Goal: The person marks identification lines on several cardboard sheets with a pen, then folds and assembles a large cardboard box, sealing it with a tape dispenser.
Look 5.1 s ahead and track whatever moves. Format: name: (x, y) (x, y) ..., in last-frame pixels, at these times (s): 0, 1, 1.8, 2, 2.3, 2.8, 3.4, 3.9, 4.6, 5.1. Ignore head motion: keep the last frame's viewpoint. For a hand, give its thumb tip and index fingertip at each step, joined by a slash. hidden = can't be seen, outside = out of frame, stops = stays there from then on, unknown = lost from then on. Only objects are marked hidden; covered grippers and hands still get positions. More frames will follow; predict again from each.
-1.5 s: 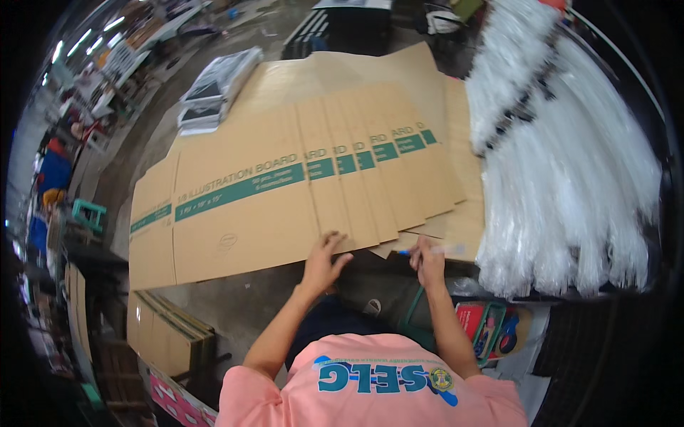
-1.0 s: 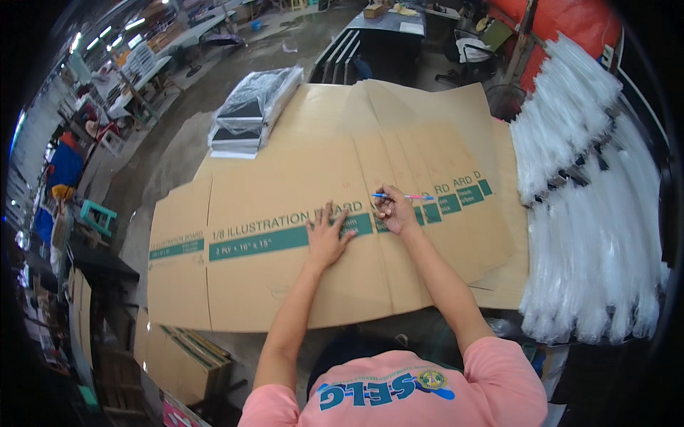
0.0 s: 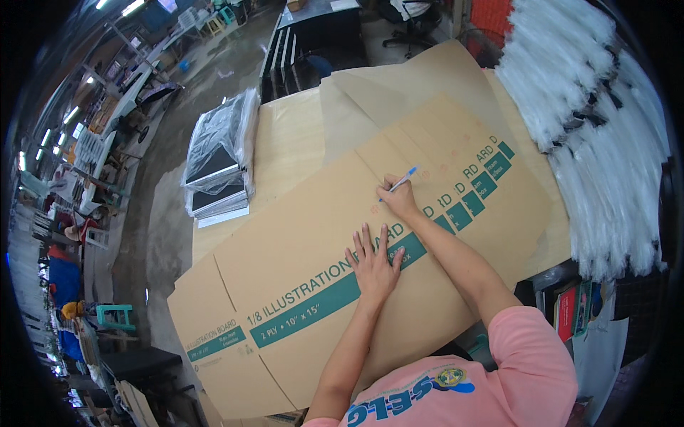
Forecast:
blue and pink ballpoint pen: (399, 184) (396, 184) (395, 182) (396, 180) (404, 188) (402, 190) (403, 187) (439, 170) (423, 171) (426, 172)
right hand: (379, 188)/(391, 193) (378, 188)/(386, 192) (380, 189)/(386, 192) (381, 187)/(389, 191) (383, 192)/(396, 198) (385, 195)/(395, 200) (387, 194)/(394, 197) (414, 165)/(421, 178) (409, 172)/(417, 177) (411, 171)/(418, 178)

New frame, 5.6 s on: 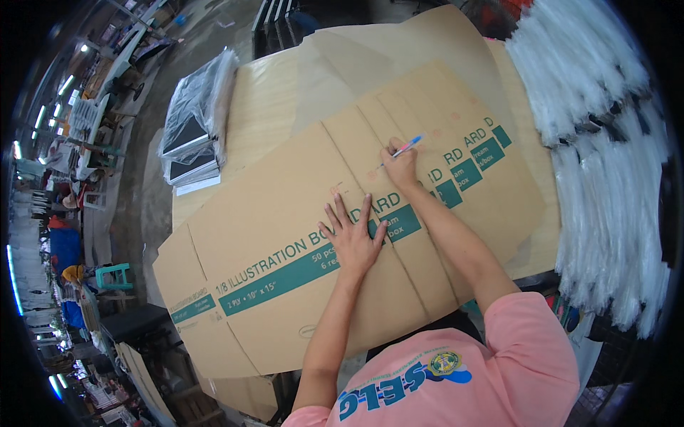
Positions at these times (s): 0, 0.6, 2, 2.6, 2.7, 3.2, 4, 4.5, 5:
blue and pink ballpoint pen: (402, 151) (401, 159) (423, 135) (420, 138) (423, 138) (422, 139) (428, 148) (428, 148) (457, 126)
right hand: (384, 150)/(392, 156) (385, 157)/(392, 164) (403, 134)/(412, 143) (403, 136)/(411, 143) (404, 134)/(412, 141) (406, 136)/(413, 142) (410, 146)/(419, 155) (412, 144)/(419, 152) (434, 118)/(441, 131)

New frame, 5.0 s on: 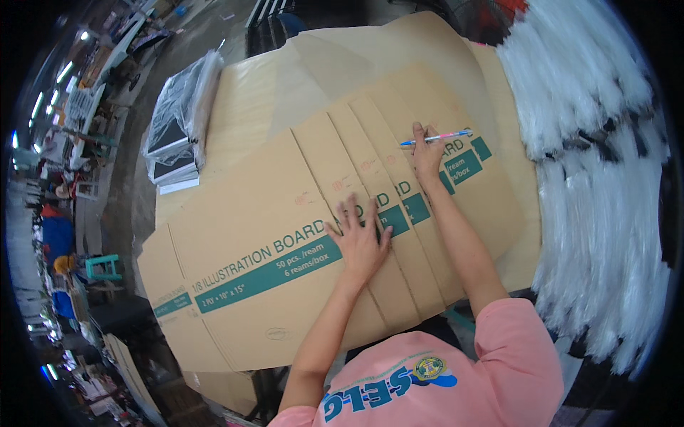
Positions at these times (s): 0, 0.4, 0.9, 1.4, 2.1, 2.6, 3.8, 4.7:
blue and pink ballpoint pen: (434, 138) (426, 149) (422, 150) (424, 151) (426, 157) (427, 158) (440, 129) (442, 129)
left hand: (388, 229)/(373, 199) (413, 221)/(400, 191) unknown
right hand: (410, 128)/(416, 142) (404, 141)/(414, 152) (403, 142)/(413, 152) (407, 143)/(416, 152) (409, 150)/(414, 156) (410, 149)/(420, 158) (422, 126)/(431, 133) (427, 126)/(435, 132)

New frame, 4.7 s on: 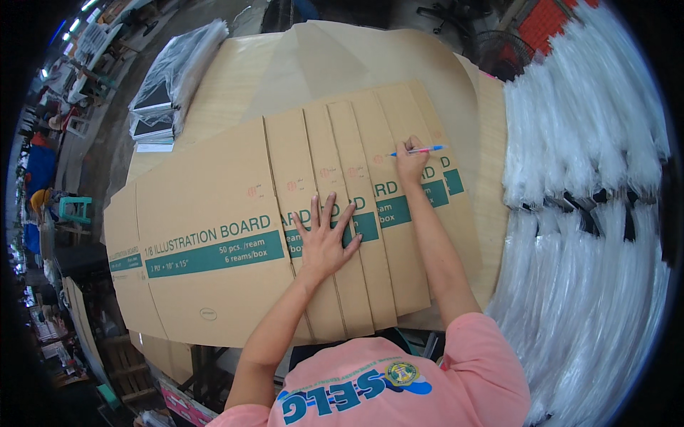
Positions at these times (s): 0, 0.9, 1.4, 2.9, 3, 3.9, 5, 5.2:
blue and pink ballpoint pen: (417, 151) (417, 159) (418, 159) (441, 141) (440, 141) (447, 149) (448, 148) (471, 146)
right hand: (401, 144)/(408, 152) (401, 152)/(408, 160) (402, 150)/(407, 160) (427, 130)/(433, 141) (427, 130)/(433, 141) (432, 140)/(438, 149) (436, 137)/(440, 147) (458, 129)/(457, 142)

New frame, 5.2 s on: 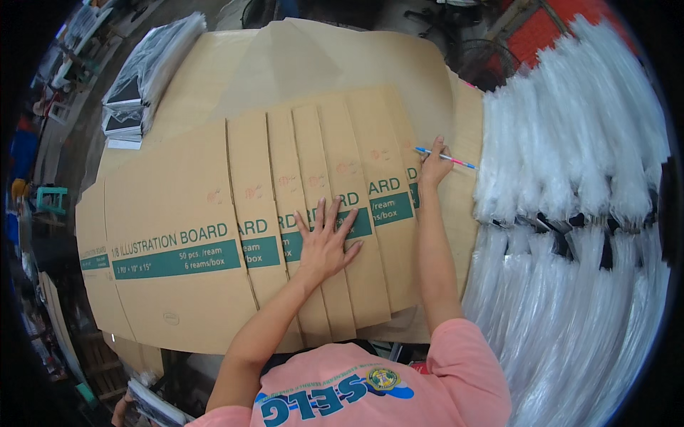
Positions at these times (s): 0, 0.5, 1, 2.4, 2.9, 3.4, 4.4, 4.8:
blue and pink ballpoint pen: (445, 158) (435, 150) (437, 150) (435, 158) (435, 159) (438, 157) (262, 288) (259, 394)
right hand: (432, 139)/(430, 152) (424, 137)/(428, 149) (425, 138)/(429, 149) (424, 146)/(429, 159) (424, 147)/(428, 158) (429, 146)/(432, 156) (269, 305)/(265, 289) (262, 401)/(266, 394)

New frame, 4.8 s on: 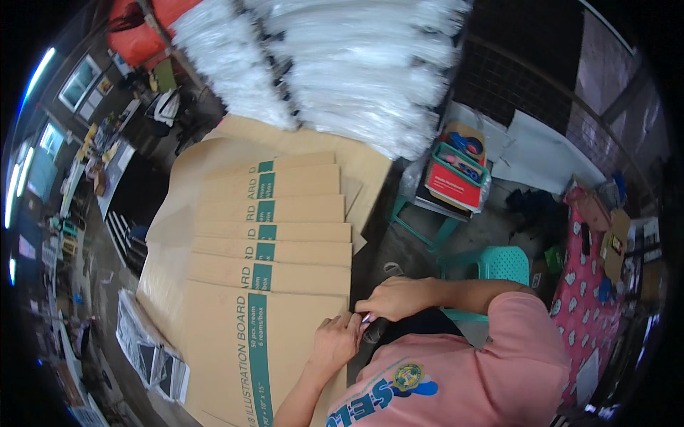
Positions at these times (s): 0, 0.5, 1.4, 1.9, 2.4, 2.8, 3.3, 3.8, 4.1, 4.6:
blue and pink ballpoint pen: (367, 318) (520, 148) (463, 150) hidden hidden hidden hidden hidden hidden hidden
bunch of flattened cardboard boxes with green print: (256, 358) (256, 358) (256, 358) (256, 358) (256, 362) (256, 368) (246, 362) (227, 419) outside (392, 402)
left hand: (361, 327)/(355, 323) (445, 200)/(452, 206) (455, 210)/(445, 205) (386, 343)/(381, 349) outside outside outside outside outside outside
right hand: (376, 318)/(370, 311) (521, 151)/(510, 148) (462, 152)/(466, 155) (439, 185)/(438, 182) (265, 271)/(267, 248) (247, 279)/(259, 249) (262, 290)/(259, 259) (267, 298)/(232, 267) outside/(283, 422) (404, 403)/(401, 401)

